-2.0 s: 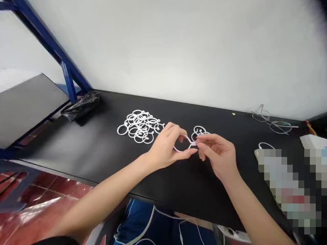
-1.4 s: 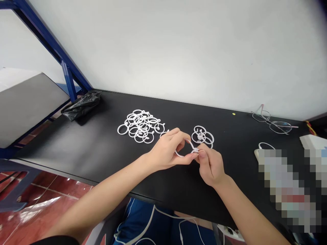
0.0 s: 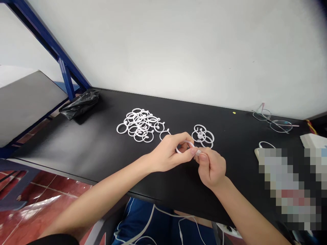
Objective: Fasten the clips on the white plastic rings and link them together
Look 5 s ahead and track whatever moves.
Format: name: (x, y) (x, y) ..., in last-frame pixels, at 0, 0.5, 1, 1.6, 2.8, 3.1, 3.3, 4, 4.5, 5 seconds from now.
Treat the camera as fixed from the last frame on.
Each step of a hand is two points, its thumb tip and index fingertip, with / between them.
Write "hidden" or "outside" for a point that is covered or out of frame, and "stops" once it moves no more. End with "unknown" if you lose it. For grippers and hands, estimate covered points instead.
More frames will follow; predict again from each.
white plastic clip ring: (185, 148) (185, 148) (185, 147) (182, 143) (166, 124) hidden hidden hidden hidden hidden
left hand: (197, 150)/(190, 151) (198, 151)/(191, 152) (197, 151)/(190, 152) (195, 145)/(188, 147) (172, 129)/(170, 120) (171, 127)/(168, 119) (171, 127)/(168, 118) (181, 133)/(182, 128) (184, 135)/(185, 130) (193, 136)/(193, 137)
right hand: (200, 154)/(195, 162) (200, 154)/(197, 165) (200, 154)/(196, 164) (195, 148)/(195, 160) (218, 134)/(210, 147) (221, 133)/(211, 145) (222, 132)/(213, 145) (193, 140)/(198, 128) (193, 138)/(200, 128) (192, 143)/(203, 126)

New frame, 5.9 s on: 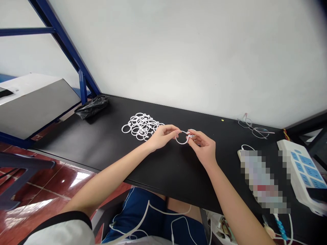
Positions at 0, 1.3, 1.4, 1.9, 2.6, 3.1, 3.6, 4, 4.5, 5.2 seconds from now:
left hand: (181, 131)/(181, 134) (185, 142)/(184, 129) stops

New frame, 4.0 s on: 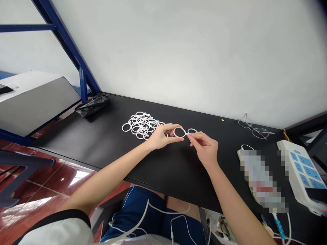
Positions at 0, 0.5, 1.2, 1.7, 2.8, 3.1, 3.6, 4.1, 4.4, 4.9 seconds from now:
white plastic clip ring: (179, 133) (180, 133) (180, 133) (180, 134) (158, 123) hidden hidden hidden hidden hidden
white plastic clip ring: (192, 132) (192, 132) (192, 132) (192, 132) (192, 133) (191, 133) (189, 132) (184, 134) (181, 130) (182, 129)
left hand: (183, 140)/(183, 129) (184, 140)/(183, 130) (184, 140)/(183, 130) (183, 141)/(181, 130) (166, 125)/(162, 121) (168, 124)/(165, 120) (180, 133)/(182, 129) (182, 133)/(183, 129) (180, 128)/(181, 125) (181, 131)/(181, 125)
right hand: (189, 136)/(188, 137) (189, 136)/(188, 136) (189, 136)/(189, 135) (189, 135)/(189, 134) (188, 136)/(194, 129) (189, 136)/(194, 127) (187, 135)/(194, 126) (183, 140)/(188, 127) (183, 139)/(188, 130) (188, 137)/(187, 136)

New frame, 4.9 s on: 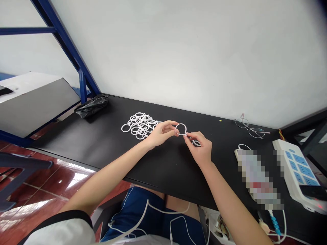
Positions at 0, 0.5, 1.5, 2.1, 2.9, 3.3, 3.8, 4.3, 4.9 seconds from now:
white plastic clip ring: (181, 129) (177, 132) (174, 134) (176, 138) (174, 139) (173, 137) (172, 136) (164, 130) (164, 130)
left hand: (180, 131)/(179, 126) (181, 140)/(183, 126) (181, 136)/(177, 134) (177, 128)/(178, 140) (178, 128)/(176, 142) (177, 126)/(177, 140) (178, 128)/(176, 139) (172, 136)/(166, 129) (170, 134)/(166, 127)
right hand: (186, 137)/(185, 136) (184, 138)/(183, 137) (181, 141)/(180, 142) (181, 142)/(181, 148) (185, 143)/(186, 149) (191, 141)/(192, 148) (194, 135)/(194, 140) (195, 132)/(196, 138) (203, 129)/(202, 133)

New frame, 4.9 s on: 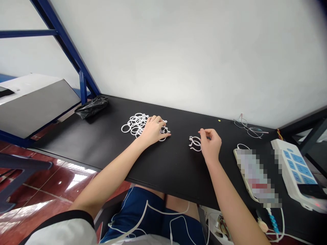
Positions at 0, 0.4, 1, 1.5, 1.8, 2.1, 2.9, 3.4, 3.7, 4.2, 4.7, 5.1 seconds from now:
white plastic clip ring: (196, 141) (200, 141) (198, 138) (197, 138) (198, 136) (192, 136) (179, 135) (178, 131) (178, 130) (177, 130) (178, 130) (180, 134)
white plastic clip ring: (197, 146) (197, 146) (194, 142) (190, 140) stops
left hand: (170, 135)/(165, 127) (172, 134)/(167, 126) (173, 132)/(169, 127) (174, 131)/(170, 128) (174, 131)/(171, 129) (181, 142)/(179, 132) (182, 140)/(181, 133) (181, 135)/(183, 129) (180, 132)/(183, 130) (180, 133)/(182, 130) (181, 133)/(183, 129) (184, 141)/(183, 132)
right hand: (202, 129)/(201, 133) (197, 139)/(196, 135) (197, 141)/(194, 133) (193, 137)/(192, 133) (194, 134)/(194, 133) (190, 133)/(195, 132) (186, 134)/(187, 131) (184, 136)/(185, 133) (187, 134)/(186, 132) stops

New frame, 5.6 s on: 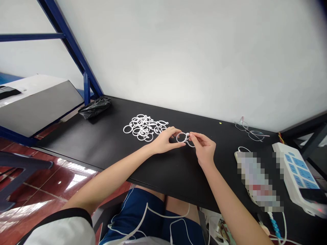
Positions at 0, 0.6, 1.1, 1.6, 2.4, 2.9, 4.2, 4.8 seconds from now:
white plastic clip ring: (181, 137) (171, 127) (163, 122) stops
white plastic clip ring: (192, 142) (192, 142) (192, 142) (193, 142) (193, 135) (189, 136) (184, 132) (184, 133)
left hand: (185, 145)/(184, 136) (174, 130)/(171, 123) (168, 132)/(160, 130) (161, 131)/(154, 127) (189, 141)/(187, 129) (192, 145)/(188, 138) (186, 139)/(185, 130) (187, 139)/(185, 132)
right hand: (191, 134)/(190, 134) (189, 137)/(191, 132) (184, 143)/(186, 136) (186, 142)/(186, 136) (191, 135)/(192, 130) stops

